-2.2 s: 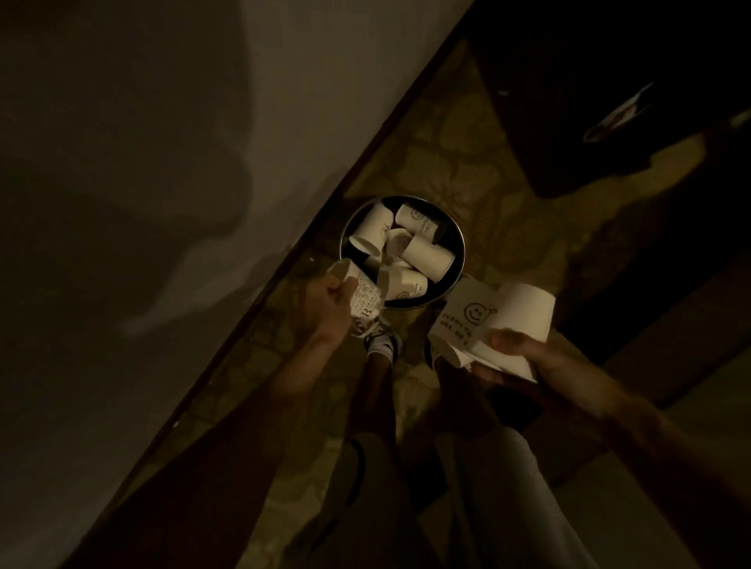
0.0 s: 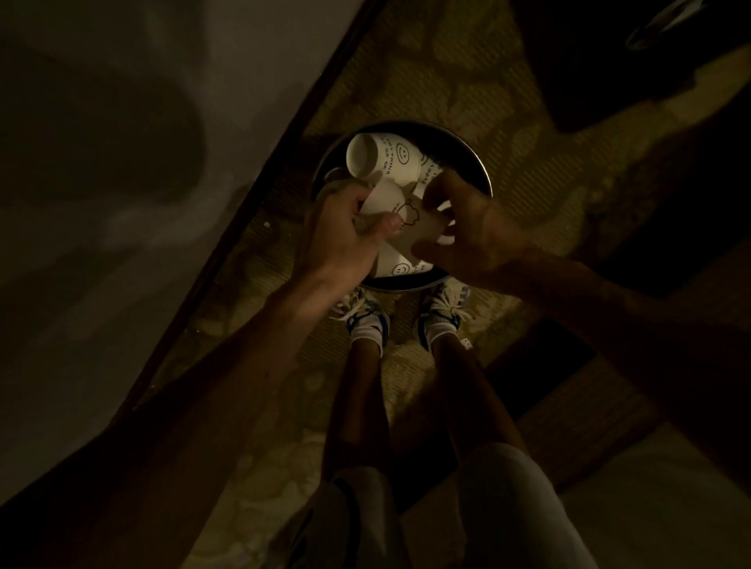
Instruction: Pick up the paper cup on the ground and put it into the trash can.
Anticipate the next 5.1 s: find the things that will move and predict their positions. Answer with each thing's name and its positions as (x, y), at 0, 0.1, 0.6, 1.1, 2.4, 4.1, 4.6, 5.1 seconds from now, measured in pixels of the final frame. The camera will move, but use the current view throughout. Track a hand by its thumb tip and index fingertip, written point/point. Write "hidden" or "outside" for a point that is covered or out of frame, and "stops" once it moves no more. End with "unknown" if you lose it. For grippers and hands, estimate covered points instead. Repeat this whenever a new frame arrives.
white paper cup with planet doodle: (402, 218) (392, 216) (379, 213) hidden hidden hidden hidden hidden
flattened paper cup with smiley and slogan: hidden hidden hidden hidden outside outside (76, 568) outside
left hand: (396, 215)/(382, 199) (383, 215)/(369, 200) (353, 227)/(342, 220) unknown
right hand: (414, 245)/(422, 199) (408, 232)/(410, 197) (396, 226)/(408, 190) unknown

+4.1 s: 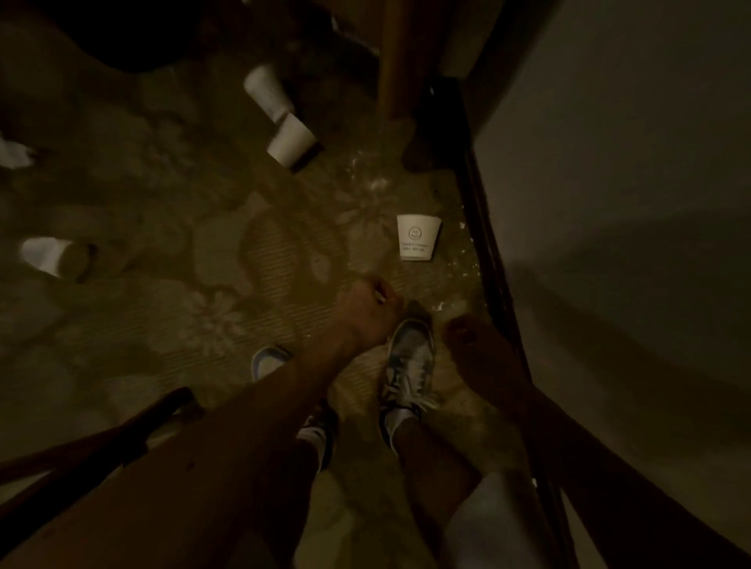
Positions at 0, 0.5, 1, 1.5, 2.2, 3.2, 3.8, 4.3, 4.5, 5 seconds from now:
flattened paper cup with smiley and slogan: (418, 236) (418, 238) (379, 218) (350, 192) (341, 180) (356, 162) (352, 178) hidden hidden hidden
white paper cup with small cartoon: (291, 141) (291, 141) (291, 141) (298, 137) (309, 191) (329, 188) (312, 220) hidden hidden hidden
paper cup with doodles and letter B: (269, 93) (269, 93) (269, 93) (269, 93) (269, 93) (300, 105) (247, 244) hidden hidden hidden
left hand: (400, 294)/(396, 302) (398, 248)/(392, 247) (357, 217)/(358, 227) (295, 150)/(264, 124) (303, 184)/(307, 189) (280, 101)/(275, 100) (242, 168)/(247, 185) unknown
right hand: (449, 336)/(447, 335) (413, 235)/(438, 223) (369, 217)/(382, 204) (341, 189)/(347, 179) (339, 176)/(330, 181) (351, 158)/(347, 157) (351, 167)/(339, 179) unknown

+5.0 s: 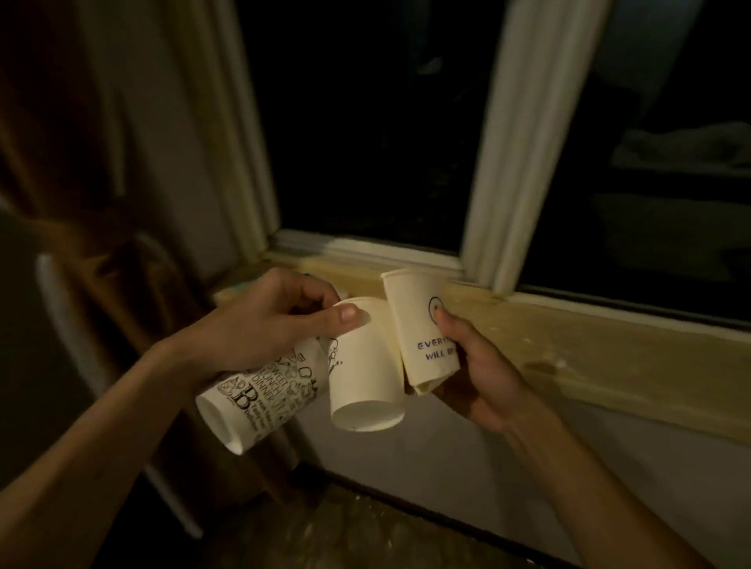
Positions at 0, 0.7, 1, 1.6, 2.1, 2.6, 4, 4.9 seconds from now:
flattened paper cup with smiley and slogan: (421, 328) outside outside outside outside outside outside outside
white paper cup with small cartoon: (365, 364) outside outside outside outside outside outside outside
paper cup with doodles and letter B: (263, 395) outside outside outside outside outside outside outside
left hand: (363, 307)/(337, 343) outside outside outside outside outside outside outside
right hand: (426, 320)/(397, 325) outside outside outside outside outside outside outside

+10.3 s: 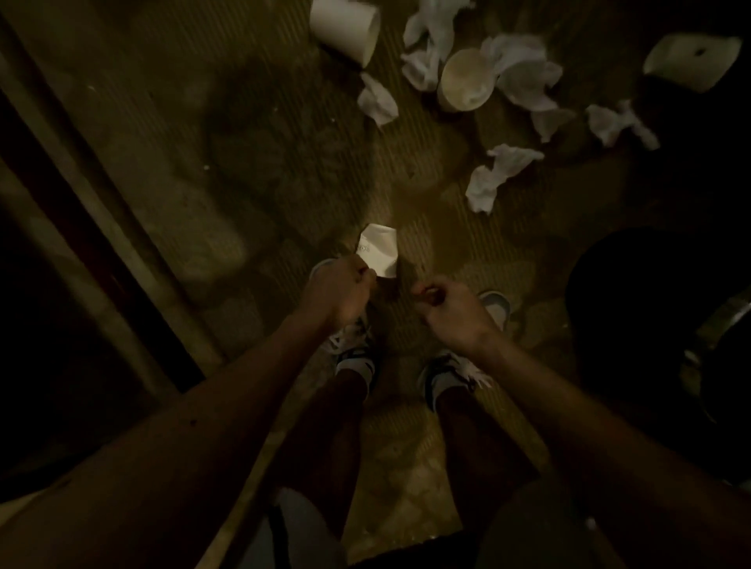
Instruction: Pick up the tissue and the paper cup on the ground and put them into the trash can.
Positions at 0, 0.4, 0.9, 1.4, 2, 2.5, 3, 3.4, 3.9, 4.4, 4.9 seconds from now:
dented white paper cup: (378, 250) (384, 251) (449, 224) (505, 204) (508, 192) (513, 183) (546, 169) (559, 168) (564, 169) (569, 170) (538, 196)
small crumpled white tissue: (469, 86) (469, 86) (469, 86) (469, 86) (477, 88) (481, 96) (535, 113) (546, 135) hidden hidden hidden
large crumpled white tissue: (527, 77) (527, 77) (527, 77) (527, 77) (527, 77) (527, 77) (527, 77) (527, 77) (536, 104) (544, 129) (488, 132)
elongated crumpled white tissue: (495, 175) (495, 175) (495, 175) (495, 175) (495, 175) (495, 175) (495, 175) (495, 175) (495, 175) (495, 175) (492, 201)
left hand: (371, 269)/(368, 273) (373, 245)/(363, 235) (454, 225)/(441, 207) (503, 215)/(498, 192) (488, 85)/(489, 68) (482, 104)/(494, 93) (546, 75)/(535, 106) (568, 84)/(560, 117) unknown
right hand: (414, 304)/(409, 295) (398, 260)/(396, 242) (459, 215)/(455, 208) (501, 186)/(492, 178) (509, 179)/(500, 168) (517, 169)/(512, 161) (577, 153)/(529, 136) (593, 145)/(549, 132) unknown

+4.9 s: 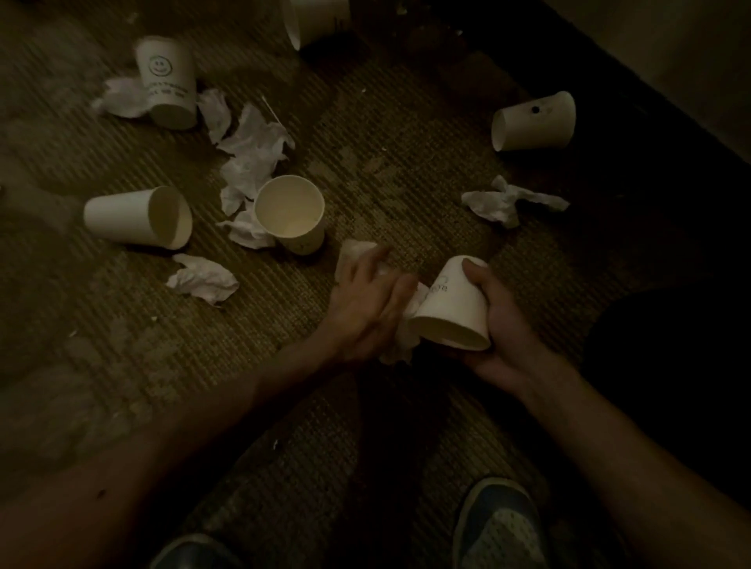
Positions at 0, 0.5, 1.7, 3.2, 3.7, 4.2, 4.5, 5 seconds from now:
dented white paper cup: (454, 305) (460, 335) outside hidden hidden hidden hidden hidden
large crumpled white tissue: (361, 260) (382, 300) outside hidden hidden hidden hidden hidden
elongated crumpled white tissue: (402, 337) (414, 370) hidden hidden hidden hidden hidden hidden
white paper cup with dark dot: (534, 122) (534, 122) (534, 122) (534, 121) (530, 129) (519, 160) (442, 132) (219, 183)
twisted white tissue: (508, 202) (508, 202) (508, 202) (508, 202) (536, 195) (450, 197) (371, 182) (160, 242)
left hand: (409, 284)/(409, 281) (418, 306)/(414, 328) unknown
right hand: (462, 265)/(418, 286) (472, 295)/(420, 315) unknown

